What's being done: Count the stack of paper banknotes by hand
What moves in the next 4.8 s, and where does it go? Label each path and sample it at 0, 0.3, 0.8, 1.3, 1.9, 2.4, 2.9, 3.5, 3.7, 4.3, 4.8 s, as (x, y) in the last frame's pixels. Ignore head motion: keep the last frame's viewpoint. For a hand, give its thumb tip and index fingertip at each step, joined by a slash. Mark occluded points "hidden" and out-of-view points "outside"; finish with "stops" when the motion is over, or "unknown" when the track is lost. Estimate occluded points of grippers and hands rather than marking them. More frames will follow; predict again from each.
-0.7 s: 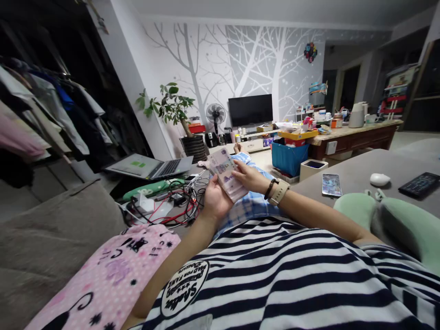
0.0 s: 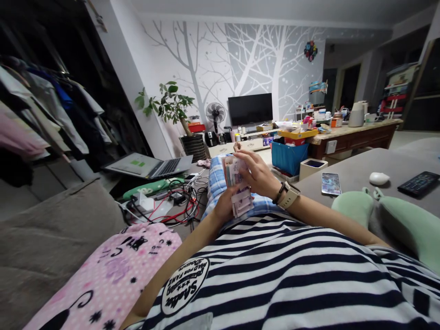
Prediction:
stack of paper banknotes: (238, 186) (240, 188) (246, 186) (245, 188) (246, 187) (244, 187) (243, 184) (240, 165) (236, 172) (245, 171) (244, 177)
left hand: (241, 185)/(246, 184) (247, 193)/(251, 191) (251, 208)/(254, 199) (245, 206)/(252, 195) (249, 208)/(253, 199) (249, 211)/(258, 195) (245, 208)/(255, 197) (235, 180)/(232, 168) (236, 175)/(234, 169) (243, 175)/(245, 174) (246, 180)/(245, 183)
right hand: (238, 169)/(227, 156) (242, 174)/(230, 164) (242, 173)/(244, 158) (246, 173)/(243, 167) (245, 177)/(243, 172) (249, 170)/(244, 170) (244, 169)/(244, 160) (236, 168)/(231, 168) (236, 174)/(226, 174) (240, 173)/(237, 174) (237, 165)/(238, 174)

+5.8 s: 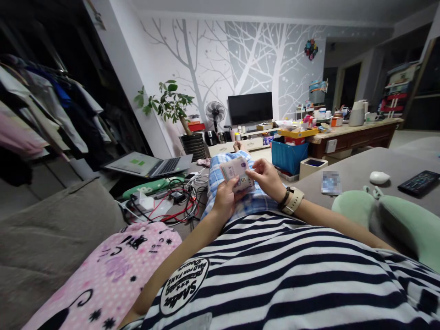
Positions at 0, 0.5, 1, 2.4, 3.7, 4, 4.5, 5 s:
stack of paper banknotes: (237, 176) (238, 176) (239, 176) (241, 181) (241, 181) (241, 181) (244, 184) (244, 184)
right hand: (237, 171)/(252, 172) (239, 170)/(256, 177) (243, 169)/(252, 176) (247, 166)/(253, 178) (249, 164)/(253, 175) (244, 166)/(256, 174) (245, 169)/(252, 174) (249, 165)/(255, 176)

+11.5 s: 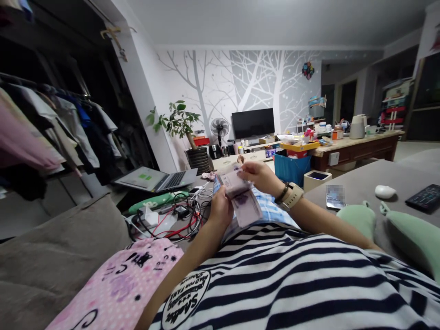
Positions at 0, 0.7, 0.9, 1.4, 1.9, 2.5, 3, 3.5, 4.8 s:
stack of paper banknotes: (239, 192) (242, 193) (245, 198) (244, 195) (246, 197) stops
left hand: (230, 181)/(231, 179) (238, 189)/(237, 184) (243, 192)/(239, 183) (238, 188)/(241, 184) (240, 191)/(242, 189) (240, 189)/(242, 185) (241, 189)/(241, 183) (240, 190)/(241, 186) (240, 192)/(242, 188)
right hand: (229, 174)/(244, 177) (246, 181)/(258, 189) (244, 183)/(258, 189) (244, 185)/(256, 189) (246, 184)/(258, 190) (248, 181)/(259, 193) (245, 185)/(261, 192) (246, 185)/(257, 191) (247, 185)/(257, 191)

